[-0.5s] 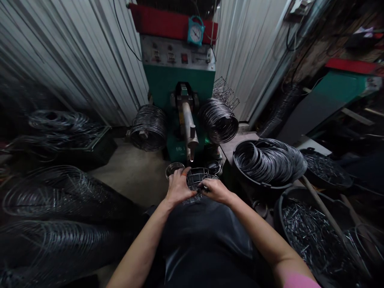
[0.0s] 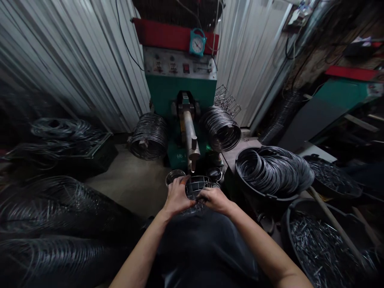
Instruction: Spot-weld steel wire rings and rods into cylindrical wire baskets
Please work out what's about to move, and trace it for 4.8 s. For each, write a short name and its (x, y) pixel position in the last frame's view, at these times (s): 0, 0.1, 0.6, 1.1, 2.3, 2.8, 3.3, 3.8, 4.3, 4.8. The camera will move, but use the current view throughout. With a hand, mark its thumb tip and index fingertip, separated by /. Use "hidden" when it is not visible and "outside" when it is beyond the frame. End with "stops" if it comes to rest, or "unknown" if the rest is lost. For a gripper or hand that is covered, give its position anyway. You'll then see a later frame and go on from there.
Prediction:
round wire basket: (197, 193) (196, 190) (193, 185) (193, 182) (190, 176) (188, 185) (194, 196) (196, 198) (193, 195) (192, 186)
left hand: (194, 200)/(190, 176) (192, 197)/(189, 174) (191, 187)/(187, 168) (191, 181)/(185, 163) (188, 180)/(178, 160) (183, 191)/(172, 174) (193, 205)/(188, 181) (193, 207)/(191, 191) (190, 202)/(189, 186) (189, 189)/(187, 174)
right hand: (201, 201)/(197, 199) (199, 198)/(195, 196) (197, 188)/(193, 186) (195, 182)/(191, 179) (225, 209)/(223, 208) (220, 216)/(215, 211) (203, 201)/(200, 197) (201, 207)/(195, 202) (199, 201)/(193, 200) (196, 188)/(193, 187)

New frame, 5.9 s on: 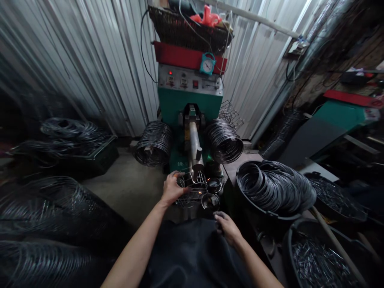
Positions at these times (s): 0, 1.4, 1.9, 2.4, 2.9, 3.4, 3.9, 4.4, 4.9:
round wire basket: (192, 189) (191, 207) (195, 208) (194, 203) (192, 198) (191, 195) (191, 188) (194, 197) (193, 198)
left hand: (189, 189)/(184, 175) (185, 218)/(181, 192) (188, 216)/(187, 198) (188, 209)/(188, 195) (189, 197)/(190, 185) (190, 191)/(189, 179) (189, 182)/(186, 172) (190, 198)/(189, 185) (190, 191)/(186, 179)
right hand: (213, 215)/(212, 215) (205, 221)/(201, 211) (200, 214)/(194, 214) (197, 211)/(192, 210) (197, 198)/(193, 198) (196, 193)/(194, 186) (212, 233)/(209, 233) (216, 247)/(214, 249) (217, 227)/(215, 230)

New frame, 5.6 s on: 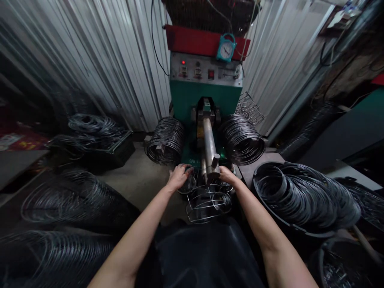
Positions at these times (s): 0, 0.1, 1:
round wire basket: (208, 202) (208, 202) (202, 211)
right hand: (211, 172)/(211, 175) (211, 171)/(211, 175) (207, 207)/(207, 207)

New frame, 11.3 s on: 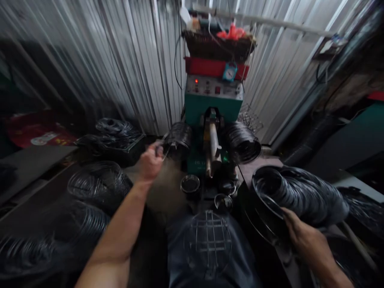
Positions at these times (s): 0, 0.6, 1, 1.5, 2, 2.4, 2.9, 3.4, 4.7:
round wire basket: (208, 242) (209, 247) (209, 248) (207, 247) (206, 248) (208, 248) (209, 251) (208, 249) (207, 255)
plain steel wire ring: (266, 219) (208, 243) (208, 246) (207, 245) (206, 247) (208, 246) (208, 249) (207, 248) (206, 253)
wire ring with cross rods: (167, 150) (170, 248) (173, 244) (170, 244) (168, 247) (168, 244) (173, 240) (177, 241) (178, 252)
left hand: (161, 152)/(160, 148) (187, 230)/(188, 225) (190, 236)/(188, 225) (190, 236)/(188, 227) (191, 275)/(186, 233) (196, 274)/(187, 232) (189, 234)/(186, 223) (191, 239)/(190, 227) (194, 266)/(187, 223)
right hand: (287, 222)/(279, 212) (231, 227)/(227, 227) (231, 237)/(226, 230) (229, 236)/(223, 229) (228, 246)/(225, 232) (229, 245)/(225, 233) (231, 241)/(228, 232) (230, 239)/(225, 231) (229, 248)/(225, 242)

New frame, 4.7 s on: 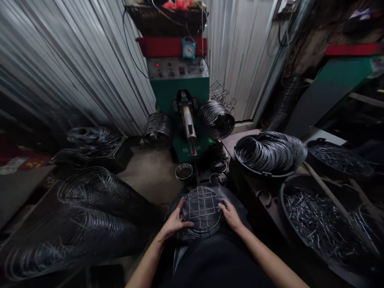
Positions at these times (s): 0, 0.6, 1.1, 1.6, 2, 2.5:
wire ring with cross rods: (178, 218) (175, 180) (198, 192) (201, 204) stops
left hand: (192, 222)/(183, 196) (159, 181)/(160, 181) (183, 192)/(181, 187) (186, 204)/(185, 198) (186, 206)/(186, 200) (198, 222)/(185, 199)
right hand: (219, 203)/(216, 201) (215, 191)/(211, 190) (216, 191)/(212, 186) (217, 196)/(212, 189) stops

